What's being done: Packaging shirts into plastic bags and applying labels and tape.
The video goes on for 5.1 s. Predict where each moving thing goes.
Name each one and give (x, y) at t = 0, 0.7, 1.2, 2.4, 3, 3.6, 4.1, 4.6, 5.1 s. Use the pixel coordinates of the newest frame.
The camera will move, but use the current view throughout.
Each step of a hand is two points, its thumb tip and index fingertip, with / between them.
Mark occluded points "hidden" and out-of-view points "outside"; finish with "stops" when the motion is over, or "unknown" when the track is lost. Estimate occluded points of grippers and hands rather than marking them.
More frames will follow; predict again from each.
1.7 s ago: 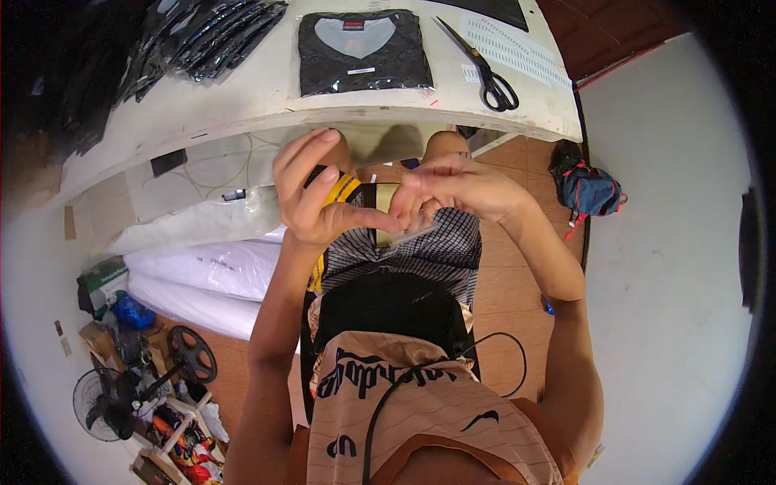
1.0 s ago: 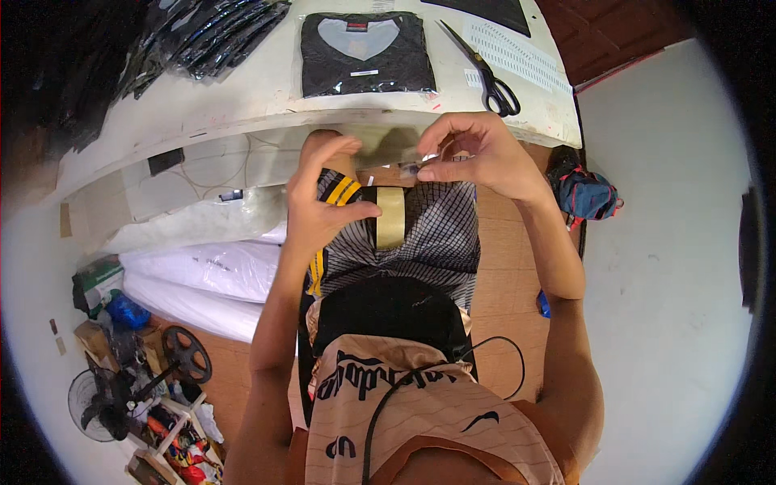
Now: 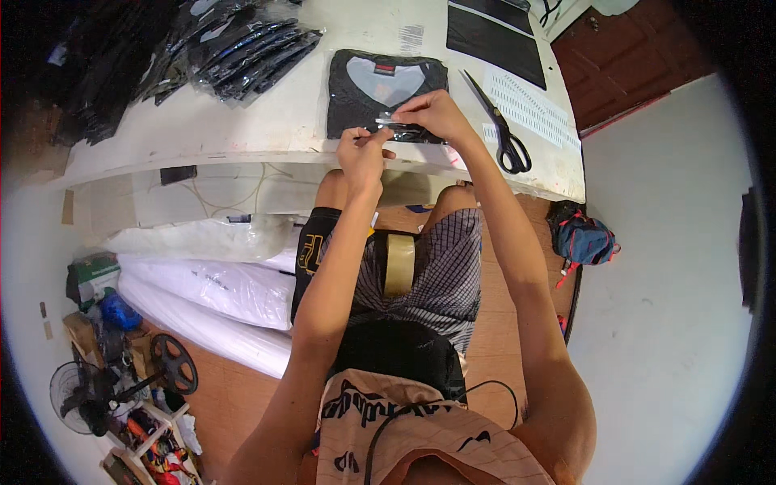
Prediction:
bagged black shirt with wide pale collar opening: (386, 95) (386, 95) (386, 95) (386, 95) (384, 93) (377, 142) outside outside outside
left hand: (385, 129)/(368, 133) (383, 124)/(361, 129) (382, 123)/(363, 130) (389, 143)/(380, 118) (378, 146)/(366, 120) (351, 163)/(345, 161) outside (233, 52)/(228, 34) (225, 46)/(229, 39)
right hand: (397, 118)/(395, 114) (391, 116)/(394, 112) (391, 115)/(398, 107) (383, 154)/(395, 114) (385, 166)/(385, 124) (383, 216)/(376, 199) (390, 260)/(388, 248) (382, 278)/(379, 265) (379, 275)/(377, 262)

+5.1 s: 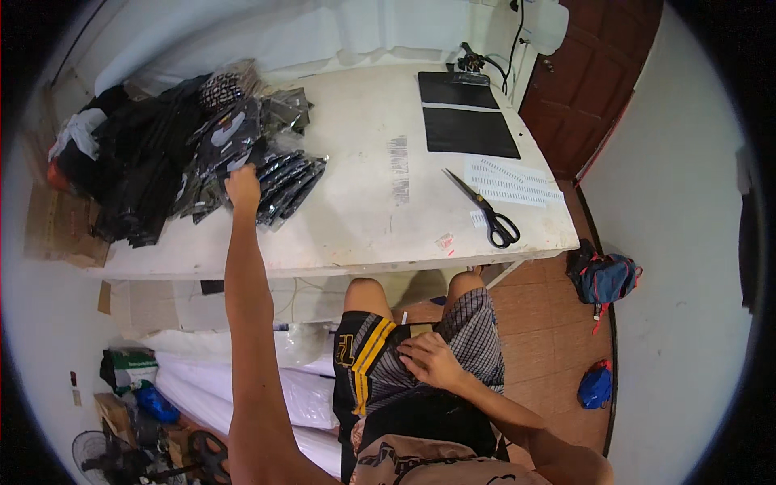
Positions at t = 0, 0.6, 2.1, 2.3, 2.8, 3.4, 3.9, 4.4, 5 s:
bagged black V-neck shirt with white logo: (229, 137) (369, 215) stops
large black scissors: (485, 207) (485, 207) (487, 207) (496, 216) (510, 266) (479, 296) (471, 298) stops
small white label sheet: (478, 218) (478, 218) (478, 218) (473, 228) (471, 246) (449, 247) stops
left hand: (250, 175)/(252, 169) (367, 251)/(370, 241) (472, 244)/(469, 225) (468, 254)/(462, 231) (454, 257)/(460, 247) (441, 256)/(438, 244) stops
right hand: (406, 360)/(403, 349) (409, 262)/(403, 243) (501, 234)/(504, 224) (509, 243)/(505, 241) (511, 284)/(515, 296) (478, 316)/(478, 333) (466, 320)/(472, 337) stops

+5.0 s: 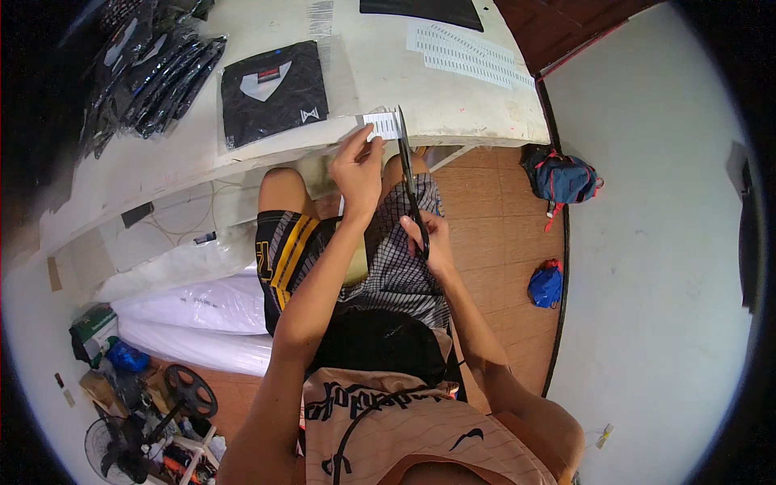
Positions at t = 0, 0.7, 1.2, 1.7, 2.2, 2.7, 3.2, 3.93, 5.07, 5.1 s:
large black scissors: (410, 189) (410, 190) (409, 190) (409, 190) (406, 187) (407, 183) (432, 174) (464, 89) stops
small white label sheet: (381, 126) (382, 126) (380, 126) (379, 125) (373, 78) (395, 73) stops
narrow white label strip: hidden hidden hidden hidden hidden hidden (346, 86) (269, 116) (275, 114) (275, 115)
left hand: (377, 141)/(371, 127) (378, 140)/(371, 126) (377, 141)/(370, 127) (376, 141)/(370, 126) (377, 98)/(362, 82) (401, 112)/(386, 110) (337, 76)/(333, 76) (286, 107)/(290, 94) (266, 114)/(267, 108) (266, 115)/(268, 108)
right hand: (401, 218)/(410, 236) (399, 217)/(411, 237) (399, 217)/(410, 236) (398, 218)/(412, 238) (397, 220)/(410, 237) (394, 217)/(408, 236) (420, 215)/(432, 227) (469, 125)/(476, 115) (391, 197)/(399, 185) (391, 197)/(400, 184)

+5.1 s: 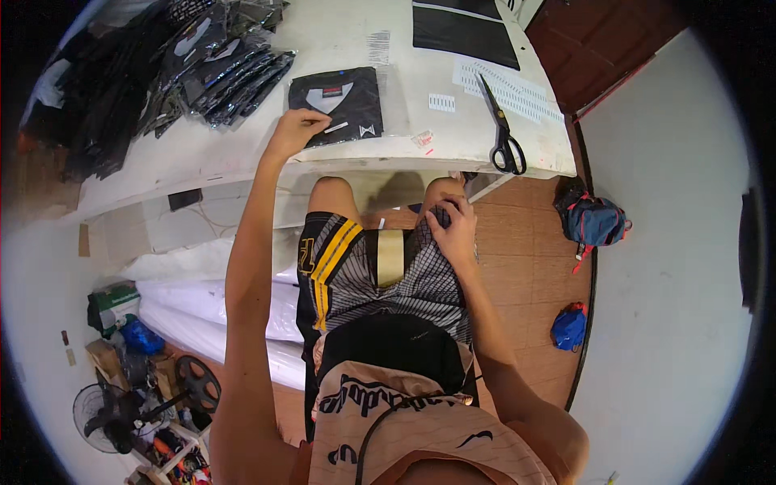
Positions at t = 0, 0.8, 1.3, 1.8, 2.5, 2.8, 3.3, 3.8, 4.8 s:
large black scissors: (501, 125) (501, 125) (501, 125) (501, 125) (501, 125) (501, 125) (503, 125) (486, 242) (451, 279)
left hand: (327, 128)/(328, 122) (325, 134)/(324, 125) (391, 236)/(389, 231) (389, 242)/(388, 235) (384, 277)/(388, 265) (375, 294)/(379, 278) (380, 300)/(385, 282) (382, 298)/(389, 278) (380, 308)/(389, 286)
right hand: (431, 216)/(439, 205) (434, 213)/(441, 204) (438, 211)/(442, 204) (406, 248)/(401, 229) (410, 240)/(397, 222) (473, 181)/(472, 164) (502, 153)/(510, 153) (510, 276)/(513, 276) (499, 290)/(503, 284)

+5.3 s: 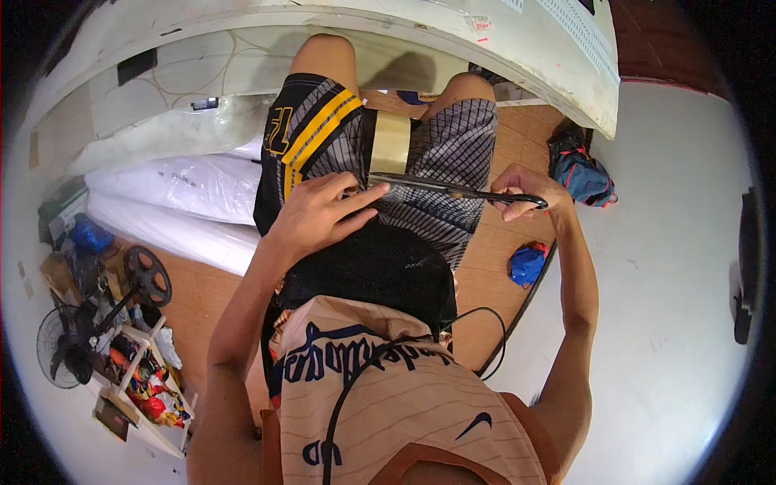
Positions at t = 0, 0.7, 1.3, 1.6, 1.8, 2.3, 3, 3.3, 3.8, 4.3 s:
large black scissors: (458, 190) (547, 107) (552, 36) stops
piece of clear tape: (384, 189) (387, 146) (403, 36) (419, 15) (406, 20) outside outside stops
left hand: (368, 213)/(387, 189) (375, 158)/(379, 138) (386, 51)/(392, 34) (393, 39)/(404, 22) (385, 40)/(399, 14) outside outside stops
right hand: (504, 224)/(511, 212) (546, 156)/(562, 160) (543, 61)/(559, 67) (449, 21)/(445, 10) (415, 24)/(410, 16) outside outside outside stops

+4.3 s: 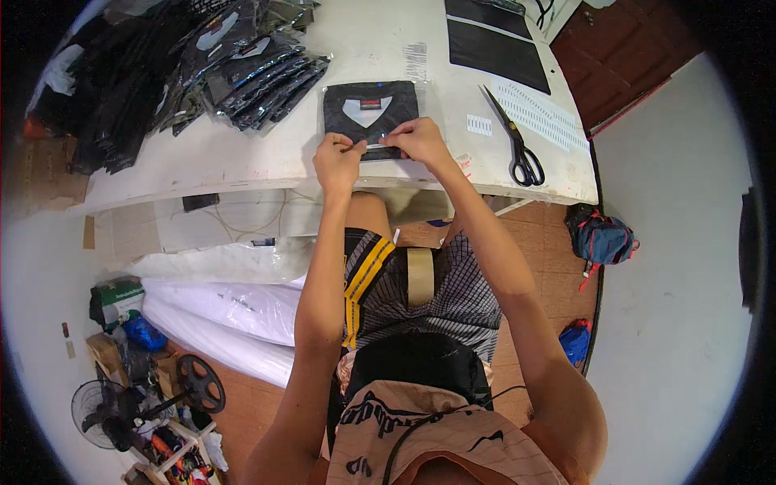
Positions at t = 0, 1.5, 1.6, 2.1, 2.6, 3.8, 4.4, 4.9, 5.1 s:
bagged black V-neck shirt with white logo: (371, 119) (371, 119) (371, 119) (371, 119) (371, 118) (267, 14) hidden hidden hidden
large black scissors: (517, 137) (517, 137) (517, 137) (517, 137) (517, 137) (517, 137) (517, 137) (521, 135) (540, 136)
left hand: (364, 144)/(349, 145) (363, 143)/(348, 144) (366, 142)/(351, 143) (337, 151)/(318, 147) (344, 157)/(326, 144) (211, 34)/(220, 26) (372, 139)/(360, 120) (379, 128)/(361, 104) (381, 129)/(363, 106)
right hand: (382, 142)/(390, 143) (377, 160)/(383, 134) (374, 167)/(382, 138) (363, 171)/(373, 140) (355, 184)/(365, 142) (428, 237)/(428, 225) (500, 179)/(517, 162) (514, 156)/(537, 142) (529, 155)/(553, 147)

